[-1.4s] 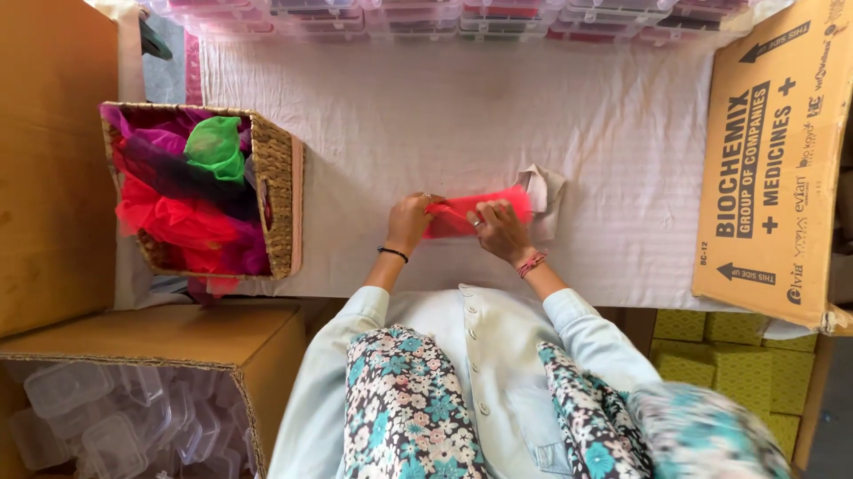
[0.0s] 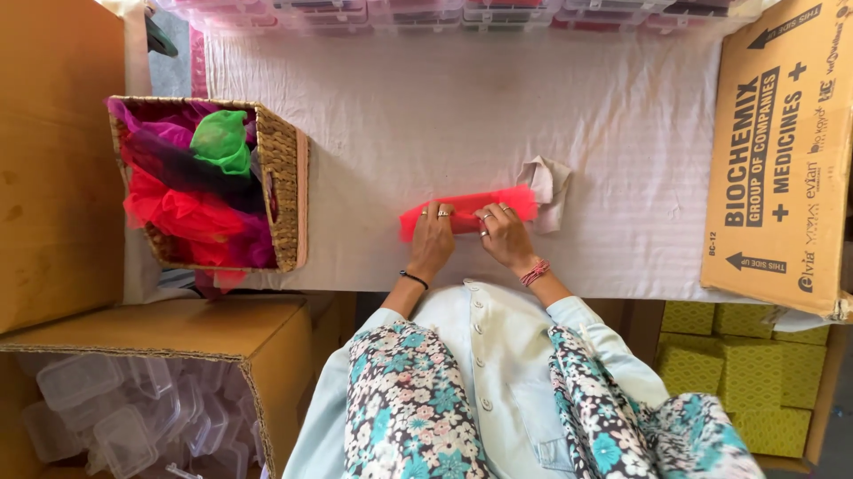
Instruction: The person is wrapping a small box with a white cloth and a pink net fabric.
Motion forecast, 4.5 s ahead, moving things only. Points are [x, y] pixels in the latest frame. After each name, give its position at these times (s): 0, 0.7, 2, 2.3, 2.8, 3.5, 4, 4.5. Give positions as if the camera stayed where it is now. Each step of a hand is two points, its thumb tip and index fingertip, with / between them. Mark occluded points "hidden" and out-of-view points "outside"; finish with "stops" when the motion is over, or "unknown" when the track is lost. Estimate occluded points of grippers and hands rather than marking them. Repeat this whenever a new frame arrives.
left hand: [447, 220]/[452, 212] [440, 225]/[449, 211] [452, 240]/[451, 220] [458, 244]/[451, 223] [462, 231]/[447, 218] [457, 233]/[456, 215] [454, 224]/[457, 207] [451, 221]/[454, 209]
right hand: [484, 224]/[478, 214] [482, 222]/[477, 214] [473, 243]/[478, 221] [475, 245]/[487, 219] [478, 244]/[484, 225] [476, 231]/[483, 214] [484, 223]/[486, 210] [489, 219]/[490, 212]

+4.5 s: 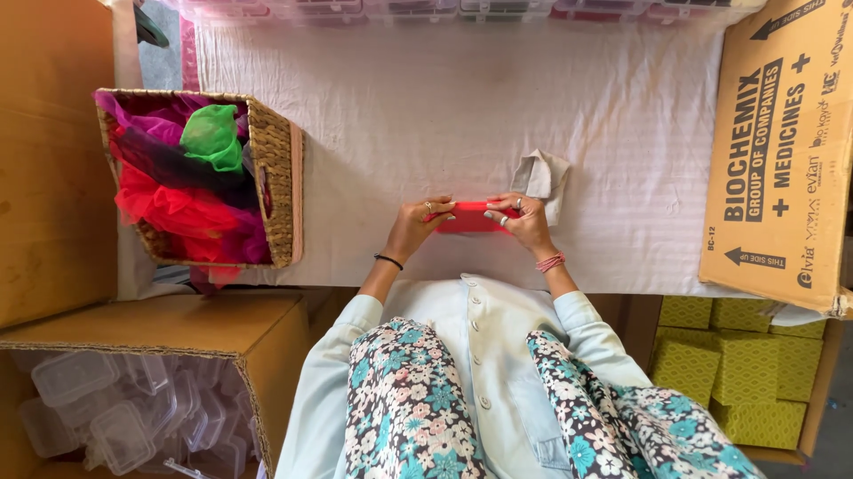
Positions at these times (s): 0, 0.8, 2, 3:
pink-red net fabric: [471, 217] [472, 223] [458, 199] [457, 208]
left hand: [450, 216]/[452, 204] [435, 212]/[439, 208] [445, 175]/[454, 158] [427, 169]/[431, 172]

